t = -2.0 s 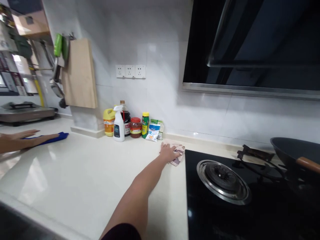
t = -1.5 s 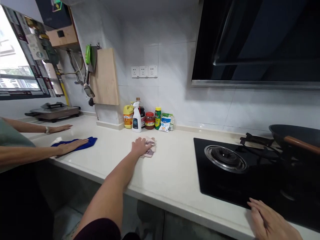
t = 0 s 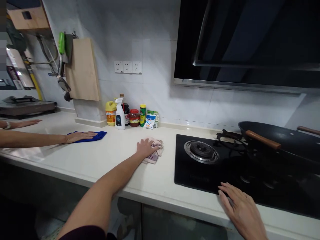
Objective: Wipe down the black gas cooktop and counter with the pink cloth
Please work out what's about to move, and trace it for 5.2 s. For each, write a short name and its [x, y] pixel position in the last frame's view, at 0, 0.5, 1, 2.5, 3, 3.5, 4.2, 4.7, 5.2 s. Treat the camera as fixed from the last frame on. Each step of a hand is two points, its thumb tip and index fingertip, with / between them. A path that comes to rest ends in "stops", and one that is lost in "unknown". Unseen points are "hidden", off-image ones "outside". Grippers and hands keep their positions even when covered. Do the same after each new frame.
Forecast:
pink cloth: [154, 151] [167, 168] [121, 182] [119, 180] [176, 197] [215, 205] [191, 192] [176, 187] [239, 211]
left hand: [160, 147]/[153, 143] [176, 167]/[171, 159] [125, 177]/[124, 168] [113, 193]/[117, 176] [172, 199]/[176, 189] [217, 207]/[219, 201] [184, 203]/[190, 199] [162, 198]/[170, 188] [241, 239]/[243, 211]
right hand: [220, 195]/[219, 189] [224, 195]/[221, 189] [225, 197]/[221, 189] [225, 194]/[222, 190] [224, 191]/[221, 187] [238, 190]/[226, 184] [181, 217]/[184, 189] [173, 208]/[170, 185] [256, 229]/[240, 204]

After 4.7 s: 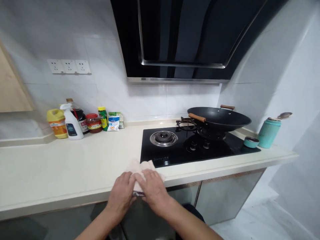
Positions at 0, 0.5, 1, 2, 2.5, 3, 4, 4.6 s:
pink cloth: [142, 175] [187, 172] [152, 166] [180, 140] [170, 130] [168, 135] [164, 146] [182, 141]
left hand: [130, 191]/[137, 178] [188, 190]/[189, 171] [143, 165]/[149, 155] [141, 155]/[144, 157] [142, 154]/[145, 156] [141, 153]/[143, 152] [139, 151]/[140, 152] [141, 154]/[144, 154]
right hand: [142, 194]/[135, 175] [197, 179]/[187, 168] [145, 165]/[144, 154] [177, 135]/[175, 135] [161, 131]/[164, 131] unknown

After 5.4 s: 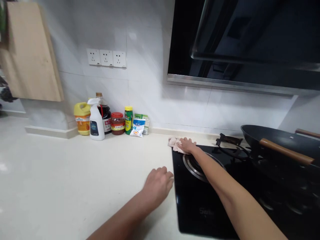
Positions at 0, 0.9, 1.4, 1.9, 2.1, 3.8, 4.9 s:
pink cloth: [180, 145] [209, 214] [198, 212] [210, 213] [193, 209] hidden [231, 187]
left hand: [171, 178]/[171, 182] [159, 165]/[160, 167] [161, 167]/[163, 169] [162, 169]/[164, 170] [163, 171]/[166, 172] [167, 173]/[167, 176] [171, 174]/[172, 176]
right hand: [179, 144]/[180, 142] [220, 231]/[222, 225] [205, 207]/[197, 198] [216, 197]/[208, 178] [181, 223]/[179, 197] unknown

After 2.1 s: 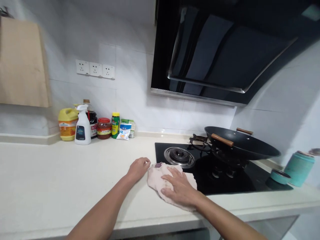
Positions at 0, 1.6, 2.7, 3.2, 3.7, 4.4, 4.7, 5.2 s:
pink cloth: [170, 184] hidden [196, 169] [178, 181] [176, 181] [175, 181] [174, 188] [175, 191]
left hand: [148, 163]/[150, 164] [151, 164]/[152, 167] [154, 164]/[155, 167] [154, 163]/[155, 166] [157, 166]/[157, 170] stops

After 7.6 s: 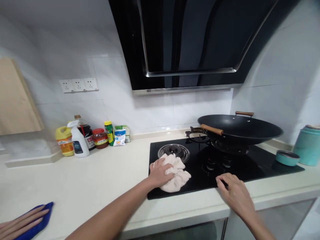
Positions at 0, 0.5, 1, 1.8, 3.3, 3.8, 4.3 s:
pink cloth: [172, 173] [158, 149] [176, 139] [200, 156] [122, 194] [149, 176] [182, 150]
left hand: [175, 176]/[173, 168] [159, 148]/[158, 145] [181, 139]/[176, 137] [206, 159]/[202, 154] outside/[76, 230] outside/[76, 234] outside/[76, 232]
right hand: [218, 181]/[217, 182] [215, 183]/[215, 184] [214, 180]/[213, 181] [218, 179]/[217, 183] [131, 205]/[124, 199] [153, 172]/[153, 165] [175, 160]/[177, 145]

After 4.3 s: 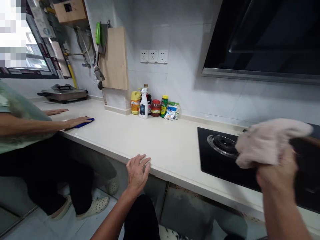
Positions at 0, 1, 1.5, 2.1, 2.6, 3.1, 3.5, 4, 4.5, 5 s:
pink cloth: [267, 141] [187, 161] [189, 165] [198, 171] [156, 159] [160, 164] [163, 168] [161, 167] [233, 195] [230, 194]
left hand: [148, 164]/[151, 160] [177, 154]/[178, 151] [194, 175]/[190, 158] [210, 184]/[205, 166] [163, 163]/[162, 155] unknown
right hand: [253, 148]/[257, 135] [180, 167]/[182, 161] [230, 172]/[224, 165] [256, 179]/[252, 175] [257, 180]/[252, 176] [256, 181]/[252, 176] [257, 181]/[253, 176] [256, 179]/[253, 175] [277, 201]/[268, 190] [221, 195]/[223, 178]

